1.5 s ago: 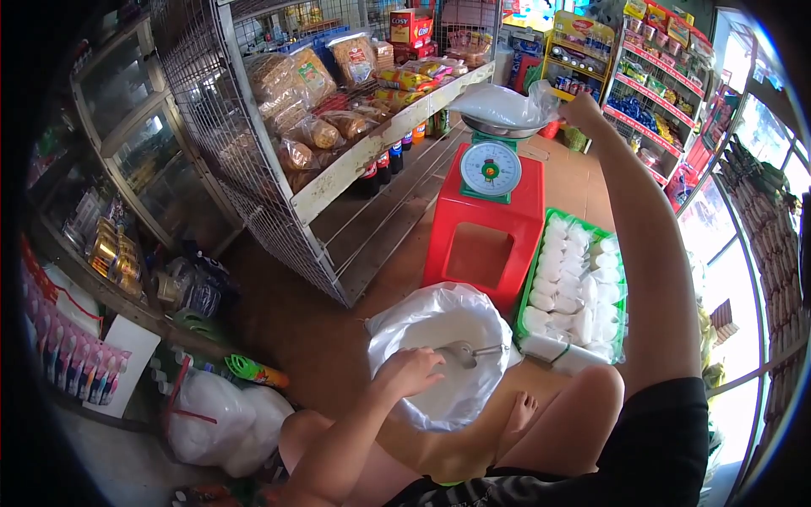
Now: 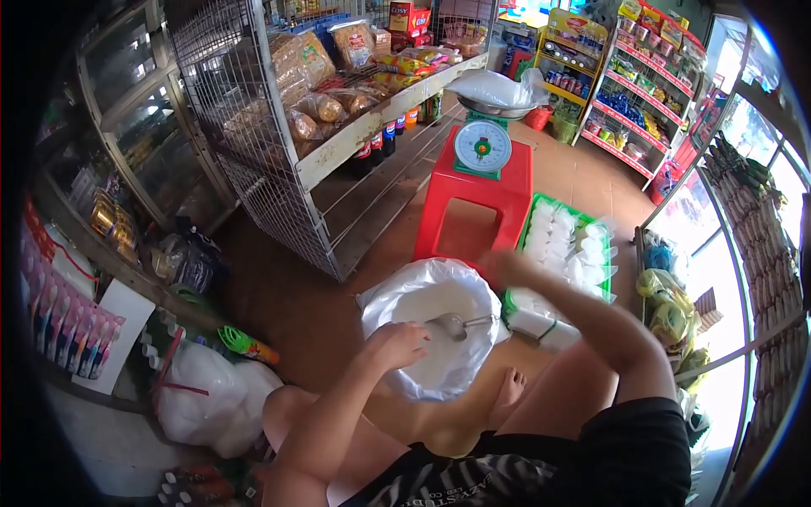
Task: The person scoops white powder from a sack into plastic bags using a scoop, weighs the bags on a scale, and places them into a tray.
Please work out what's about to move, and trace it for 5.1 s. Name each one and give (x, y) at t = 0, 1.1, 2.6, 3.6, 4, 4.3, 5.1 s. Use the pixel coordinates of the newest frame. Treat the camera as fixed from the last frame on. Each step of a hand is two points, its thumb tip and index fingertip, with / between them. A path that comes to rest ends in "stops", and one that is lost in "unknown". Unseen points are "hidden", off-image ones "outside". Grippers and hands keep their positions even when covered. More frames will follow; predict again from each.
metal scoop: (455, 326) (443, 319) (479, 312) (490, 290) (498, 292) (499, 284) (590, 103)
left hand: (427, 351)/(425, 337) (421, 338)/(421, 322) (399, 328)/(398, 311) (401, 330)/(399, 318) (403, 327)/(399, 322) (405, 325)/(400, 318) (414, 324)/(411, 313)
right hand: (490, 269)/(488, 269) (458, 320)/(463, 318) (510, 301)/(515, 309) (524, 279)/(526, 293) (527, 279)/(532, 291) (527, 276)/(531, 292) (622, 124)/(621, 124)

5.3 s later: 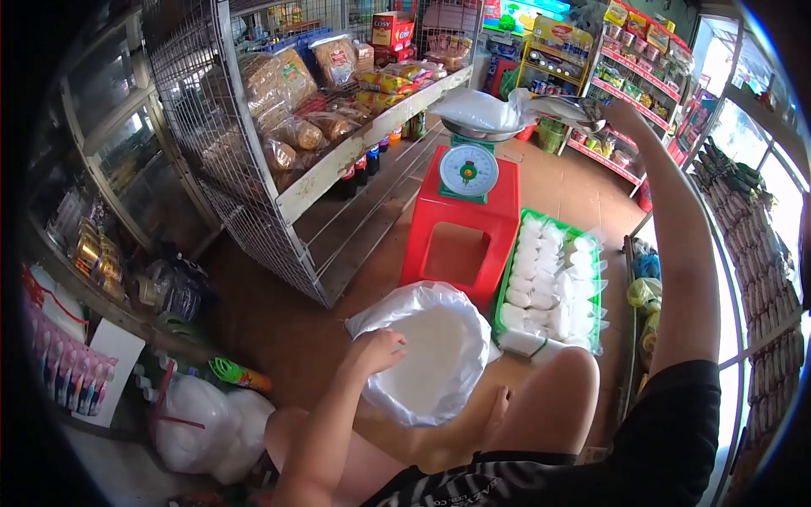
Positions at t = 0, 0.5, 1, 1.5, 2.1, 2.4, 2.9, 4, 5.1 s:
metal scoop: (566, 112) (540, 89) (571, 86) (441, 346) (488, 277) (566, 154) (574, 91) (559, 132) (551, 195)
right hand: (602, 120)/(606, 115) (574, 62)/(572, 56) (605, 64)/(610, 65) (463, 326)/(468, 323) (518, 260)/(515, 254) (607, 138)/(605, 139) (612, 71)/(615, 76) (585, 140)/(588, 150) (587, 178)/(589, 184)

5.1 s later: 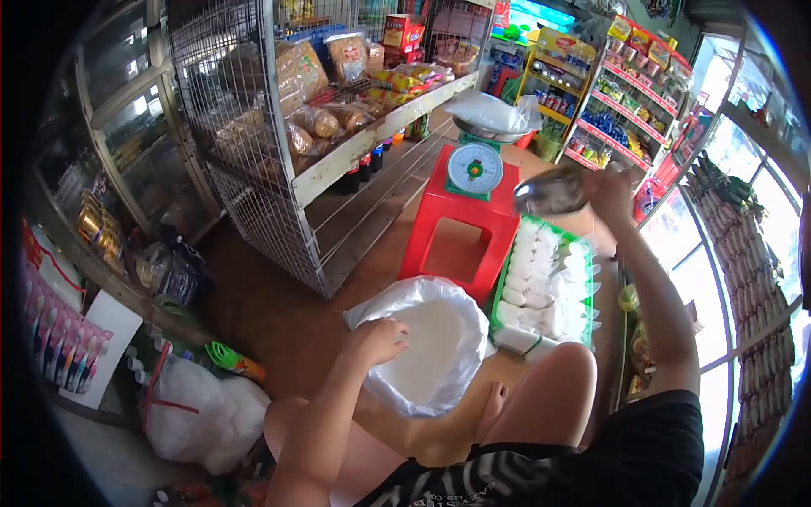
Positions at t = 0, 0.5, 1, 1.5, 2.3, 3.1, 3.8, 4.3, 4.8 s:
metal scoop: (554, 193) (569, 110) (553, 129) (566, 143) (463, 312) (440, 343) stops
clear plastic bag of white powder: (492, 112) (492, 112) (492, 112) (492, 112) (492, 112) (490, 113) (481, 53) (534, 177) (509, 364)
right hand: (587, 178)/(589, 184) (605, 99)/(612, 105) (586, 128)/(595, 138) (590, 156)/(590, 169) (486, 295)/(485, 289) (527, 120)/(539, 130) (497, 10)/(508, 10) (546, 107)/(541, 102) (509, 340)/(512, 331)

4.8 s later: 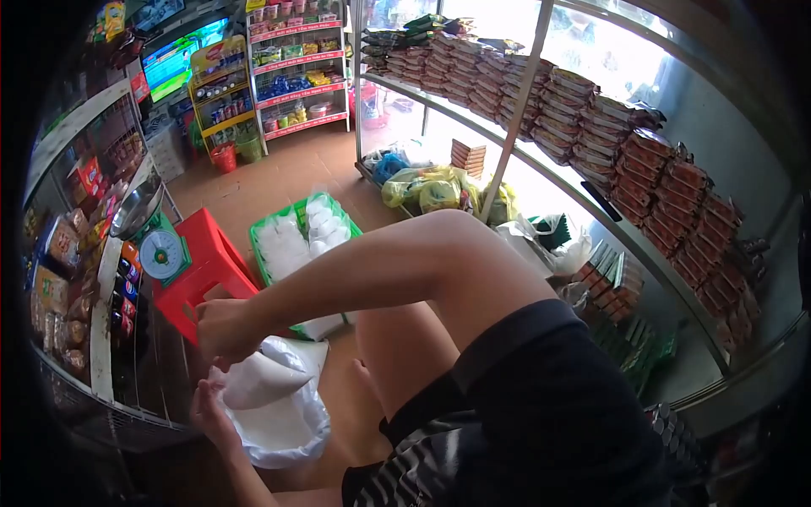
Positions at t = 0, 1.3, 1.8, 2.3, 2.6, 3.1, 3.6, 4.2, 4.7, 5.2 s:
clear plastic bag of white powder: (264, 378) (280, 201) (302, 202) (305, 232) stops
left hand: (204, 381)/(216, 377) (228, 367)/(222, 360) (231, 405)/(226, 401) (235, 395)/(231, 390) (239, 377)/(234, 371) (258, 387)/(248, 375) (255, 413)/(242, 406) (276, 412)/(262, 407) (274, 419)/(270, 418) (259, 410)/(252, 405)
right hand: (230, 369)/(229, 361) (275, 182)/(287, 187) (299, 184)/(300, 184) (299, 221)/(304, 219) (299, 231)/(307, 223) (250, 308)/(253, 303) (264, 377)/(264, 371) (276, 388)/(266, 385) (267, 369)/(258, 362) (259, 395)/(252, 388)

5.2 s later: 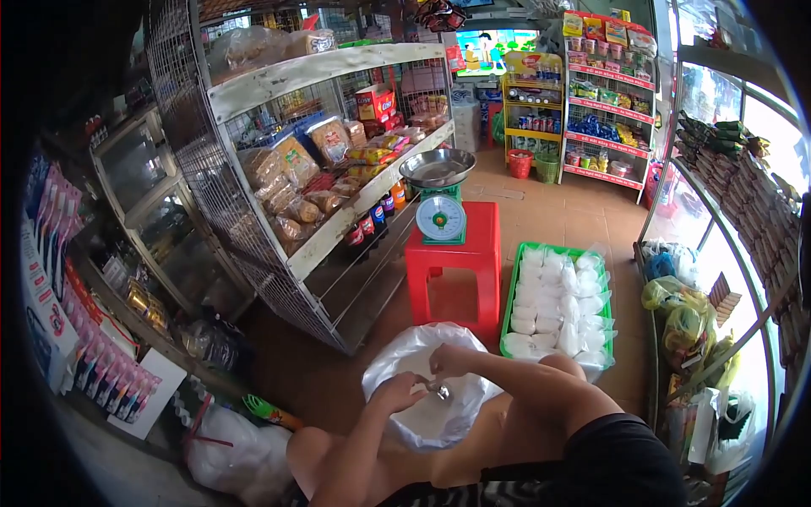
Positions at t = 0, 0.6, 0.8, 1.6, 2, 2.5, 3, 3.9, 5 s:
left hand: (427, 393)/(424, 384) (425, 385)/(423, 374) (424, 388)/(420, 376) (420, 367)/(416, 361) (419, 353)/(413, 327) (421, 328)/(428, 315) (412, 264)/(406, 237) unknown
right hand: (437, 382)/(436, 372) (427, 378)/(432, 371) (429, 377)/(432, 370) (421, 367)/(416, 343) (417, 383)/(404, 317) (410, 378)/(397, 367) (456, 393)/(444, 372) unknown

